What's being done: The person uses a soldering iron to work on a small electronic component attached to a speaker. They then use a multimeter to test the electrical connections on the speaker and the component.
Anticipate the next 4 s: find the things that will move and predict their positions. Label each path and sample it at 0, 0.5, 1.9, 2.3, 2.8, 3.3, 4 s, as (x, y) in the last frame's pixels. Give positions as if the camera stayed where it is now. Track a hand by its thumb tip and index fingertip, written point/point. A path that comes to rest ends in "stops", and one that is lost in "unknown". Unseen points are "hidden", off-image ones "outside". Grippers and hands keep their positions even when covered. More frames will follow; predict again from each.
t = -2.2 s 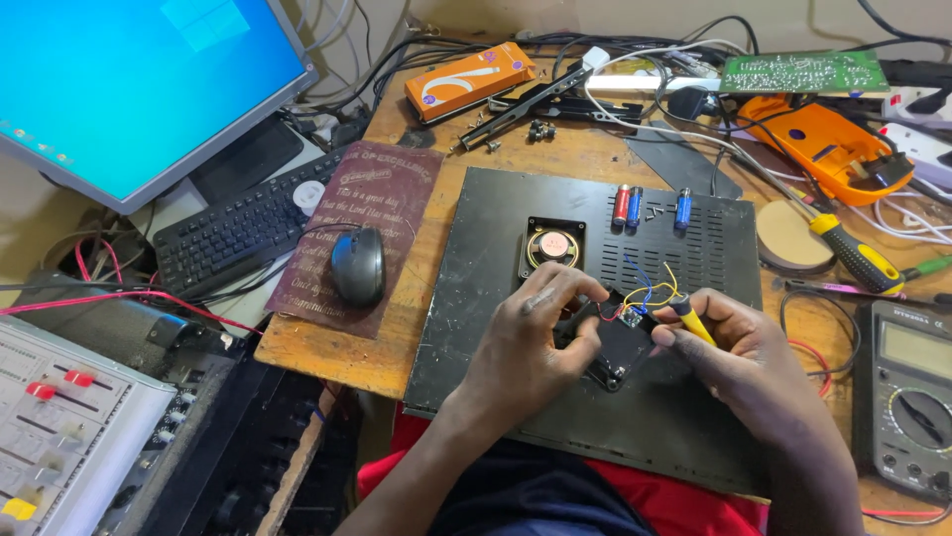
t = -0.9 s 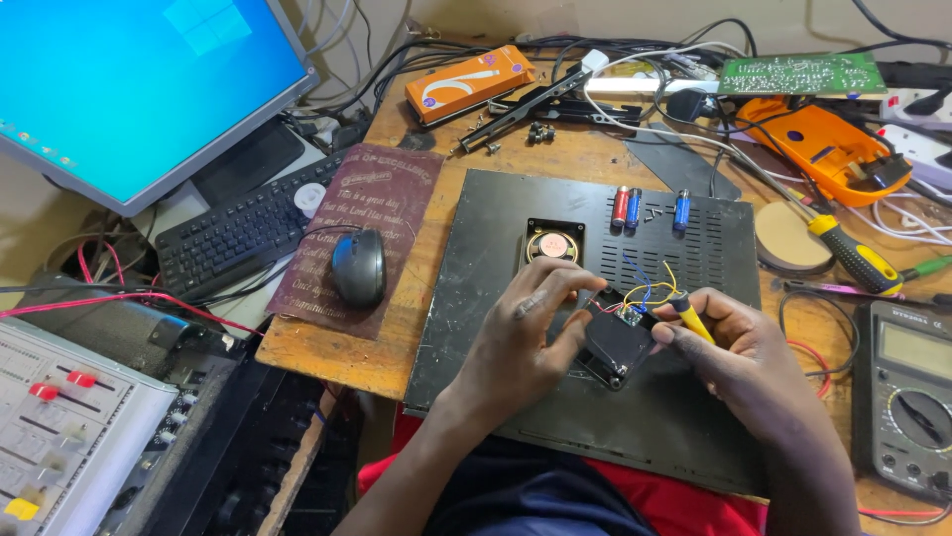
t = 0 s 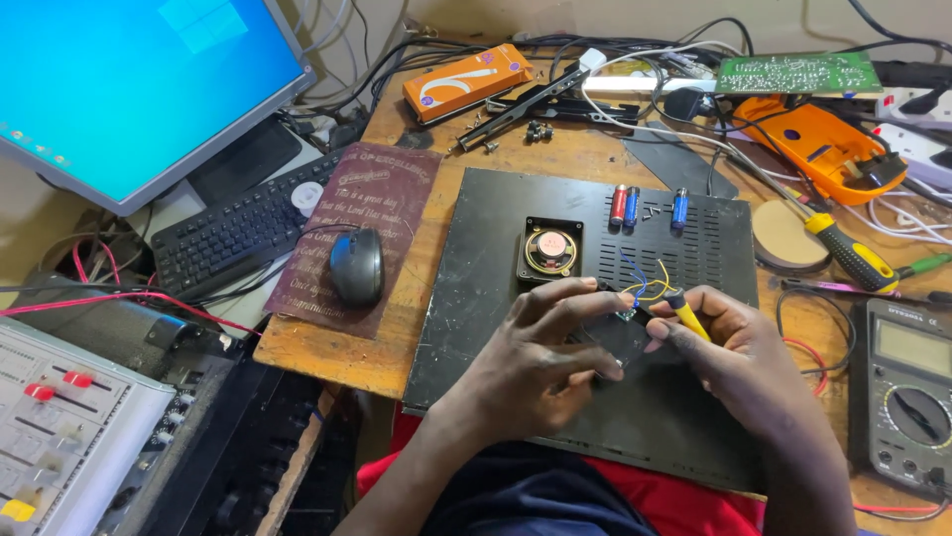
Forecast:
black case half with circuit board and wires: (617, 339) (608, 345) (611, 355) (609, 365) (619, 367) stops
left hand: (580, 368)/(615, 376) (605, 367)/(579, 316) (597, 332)/(577, 285) (590, 309)/(627, 301) (583, 319)/(614, 315) (588, 320)/(599, 318) (615, 299)/(615, 301)
right hand: (657, 326)/(669, 334) (657, 332)/(678, 339) (653, 337)/(667, 333) (648, 331)/(635, 325) (646, 328)/(630, 317) stops

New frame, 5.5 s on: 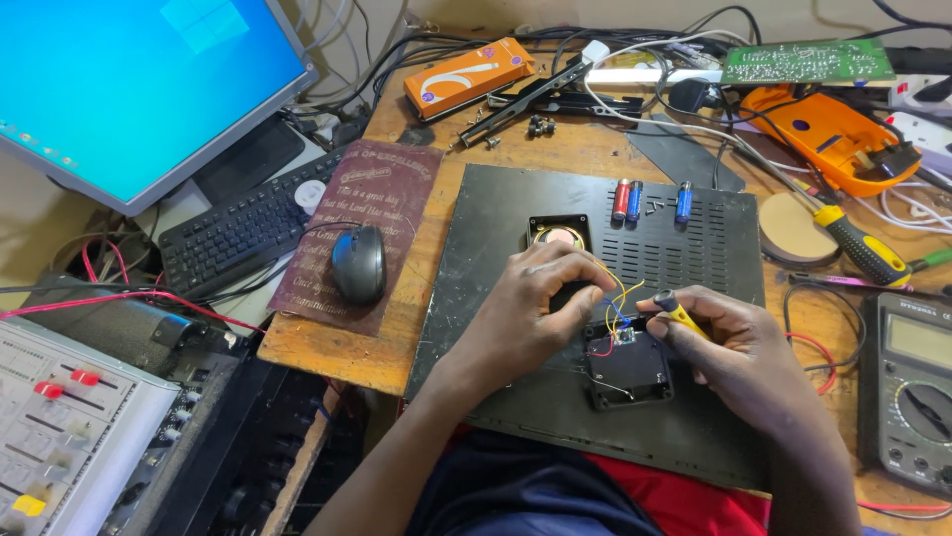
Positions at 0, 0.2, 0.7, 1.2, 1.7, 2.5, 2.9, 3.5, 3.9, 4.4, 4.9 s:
black case half with circuit board and wires: (628, 366) (629, 367) (631, 370) (630, 371) (627, 369) (643, 334) (652, 324) stops
small yellow screwdriver: (684, 319) (684, 319) (684, 322) (684, 321) (681, 321) (704, 305) (723, 296) (700, 310) (691, 270) (712, 281) (712, 281)
speaker in black case half: (558, 238) (558, 238) (558, 238) (558, 238) (558, 238) (558, 238) (557, 248) (576, 312) (561, 337) (571, 329) (571, 329)
left hand: (593, 295)/(607, 295) (597, 309)/(623, 273) (614, 321)/(645, 255) (610, 320)/(641, 259) (572, 323)/(614, 260) (568, 275)/(582, 250) (568, 294)/(567, 190) (581, 363)/(587, 289) (563, 386)/(568, 321) (611, 372)/(610, 301) (792, 399)/(808, 363)
right hand: (654, 326)/(637, 311) (656, 325)/(638, 310) (656, 328)/(644, 321) (656, 330)/(642, 320) (652, 329)/(641, 321) (670, 301)/(671, 309) (695, 295)/(699, 288) (672, 317)/(666, 295) (684, 278)/(701, 234) (759, 352)/(773, 314) (918, 464)/(913, 437)

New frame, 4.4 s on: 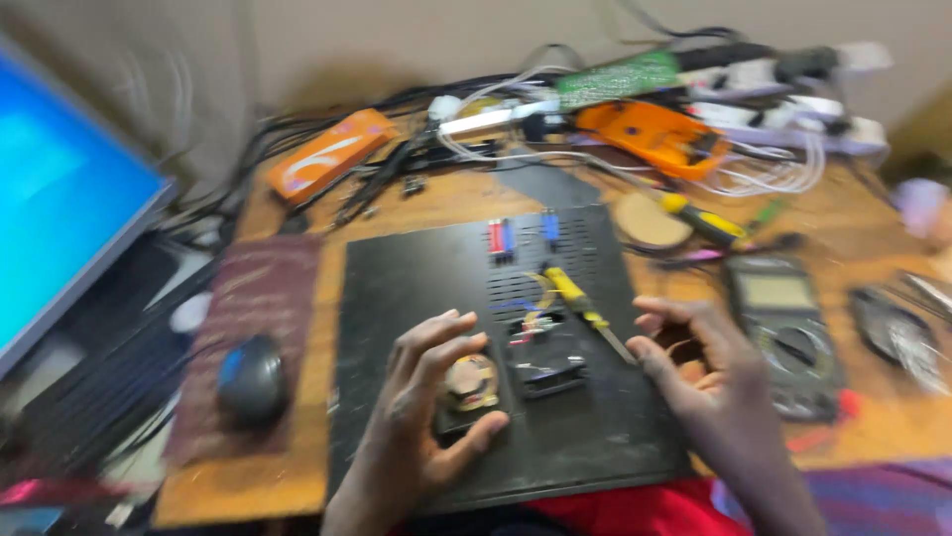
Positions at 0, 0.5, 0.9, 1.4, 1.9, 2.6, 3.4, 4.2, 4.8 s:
dark grey digital multimeter: (784, 335) (784, 335) (784, 335) (784, 335) (784, 335) (784, 335) (784, 335) (779, 322) (741, 331)
red test lead: (811, 439) (811, 439) (811, 439) (811, 439) (793, 410) outside (829, 365) (824, 400) (841, 445)
black test lead: (694, 302) (694, 302) (694, 302) (790, 268) (785, 342) (754, 336) (852, 326) (815, 320) (783, 333)
left hand: (504, 414)/(484, 346) (673, 383)/(678, 344) (691, 337)/(689, 327) (715, 375)/(700, 353) (710, 361)/(711, 349) (786, 299)/(802, 290) (734, 278)/(765, 271) (771, 380)/(772, 323) (744, 399)/(734, 351)
right hand: (637, 347)/(639, 308) (790, 405)/(780, 382) (679, 365)/(681, 344) (858, 308)/(835, 294) (830, 332)/(808, 314) (794, 312)/(848, 259) outside/(932, 320) (829, 329)/(811, 323) (799, 343)/(780, 322)

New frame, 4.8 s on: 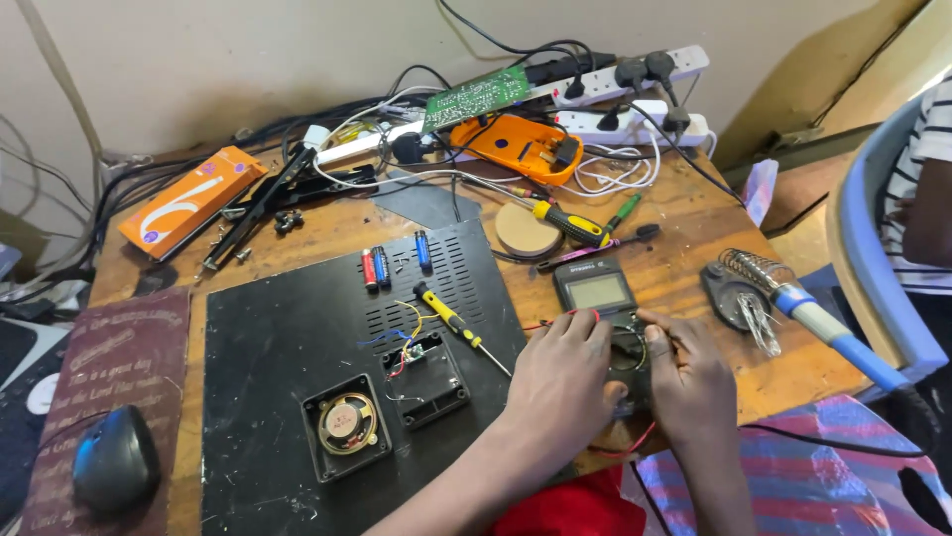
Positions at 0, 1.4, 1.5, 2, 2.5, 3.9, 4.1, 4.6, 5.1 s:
dark grey digital multimeter: (610, 328) (656, 306) (659, 297) (576, 331) (538, 353) (500, 350) (490, 357) (483, 346) (489, 358)
red test lead: (617, 451) (540, 430) (504, 420) (484, 491) (480, 532) (477, 414) (475, 410) (473, 408) (467, 412)
black test lead: (625, 331) (528, 385) (521, 395) (480, 347) (482, 354) (530, 409) stops
left hand: (619, 392)/(602, 349) (490, 288)/(512, 261) (421, 274)/(441, 243) (515, 398)/(492, 308) (439, 378)/(449, 352) (469, 443)/(506, 430) (469, 443)/(502, 425) stops
right hand: (653, 332)/(639, 314) (724, 305)/(733, 265) (728, 291)/(727, 243) (622, 301)/(607, 261) (580, 339)/(575, 302) (528, 321)/(518, 305) (528, 341)/(530, 325) (504, 372)/(525, 385) (531, 332)/(528, 336)

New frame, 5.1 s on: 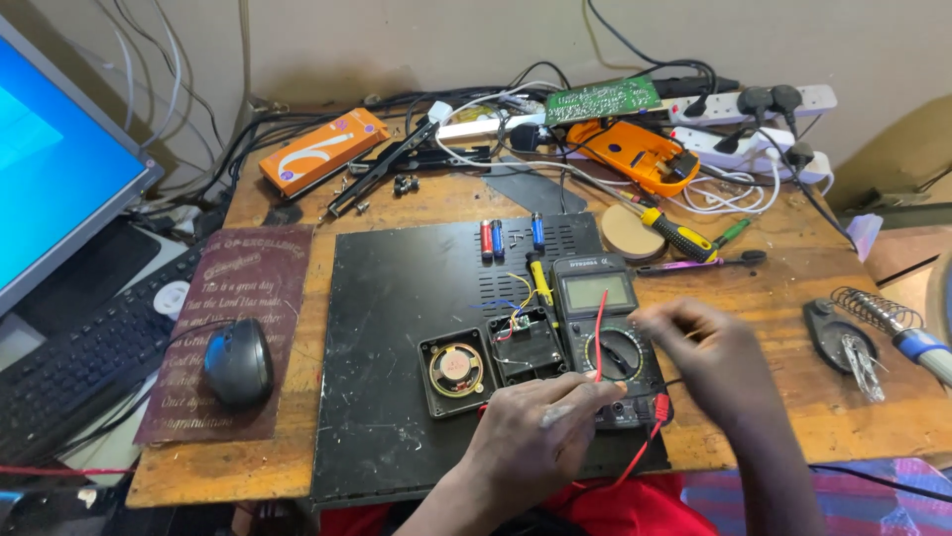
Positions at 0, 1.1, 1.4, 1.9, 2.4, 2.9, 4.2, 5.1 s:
red test lead: (599, 372) (602, 375) (599, 371) (594, 368) (595, 367) (595, 366) (598, 474) (575, 468)
black test lead: (652, 389) (662, 381) hidden hidden hidden hidden (635, 284) (610, 350)
left hand: (592, 403)/(620, 391) (589, 406)/(622, 395) (591, 404)/(619, 389) (590, 398)/(615, 390) (584, 398)/(610, 388) (580, 399)/(610, 391) (663, 418)/(643, 336) (565, 371)/(583, 362)
right hand: (642, 322)/(633, 326) (687, 301)/(669, 288) (628, 368)/(624, 317) (605, 358)/(607, 345) (609, 354)/(605, 346) (610, 352)/(605, 351) (692, 279)/(688, 245) (644, 373)/(623, 349)

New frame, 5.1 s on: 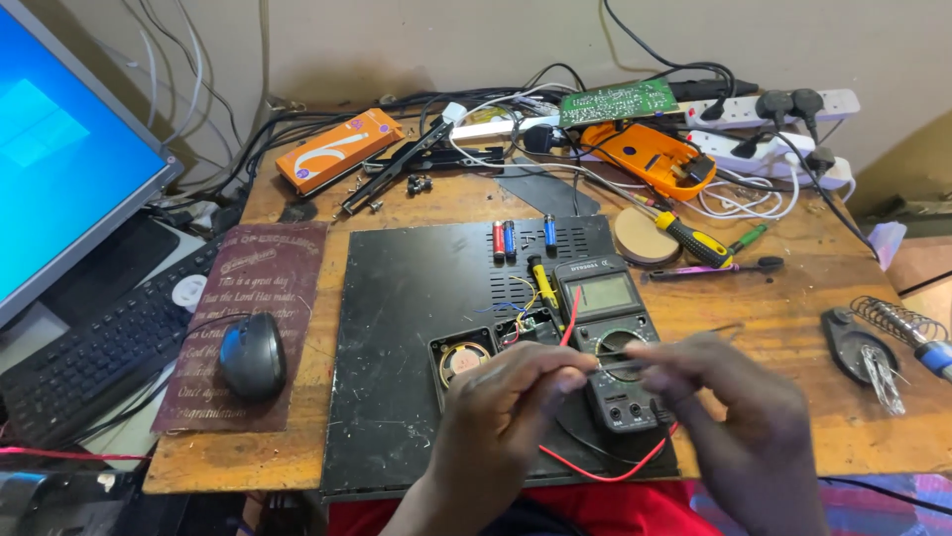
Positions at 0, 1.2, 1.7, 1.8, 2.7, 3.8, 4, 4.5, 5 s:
red test lead: (580, 471) (494, 474) (454, 484) (456, 490) (469, 501) (440, 514) (445, 514) (448, 513) (436, 510)
black test lead: (617, 354) (599, 337) (596, 333) (597, 330) (590, 333) (517, 397) (506, 398) (519, 419) (497, 441)
left hand: (572, 374)/(590, 365) (520, 389)/(543, 383) (520, 390)/(532, 372) (530, 399)/(543, 378) (546, 410)/(565, 400) (424, 392)/(435, 382) (440, 396)/(437, 392) stops
right hand: (651, 378)/(631, 353) (632, 385)/(609, 367) (623, 405)/(588, 381) (617, 406)/(586, 399) (615, 421)/(593, 437) (687, 368)/(684, 339) (603, 372)/(619, 352) (737, 406)/(704, 378) (500, 401)/(508, 392)

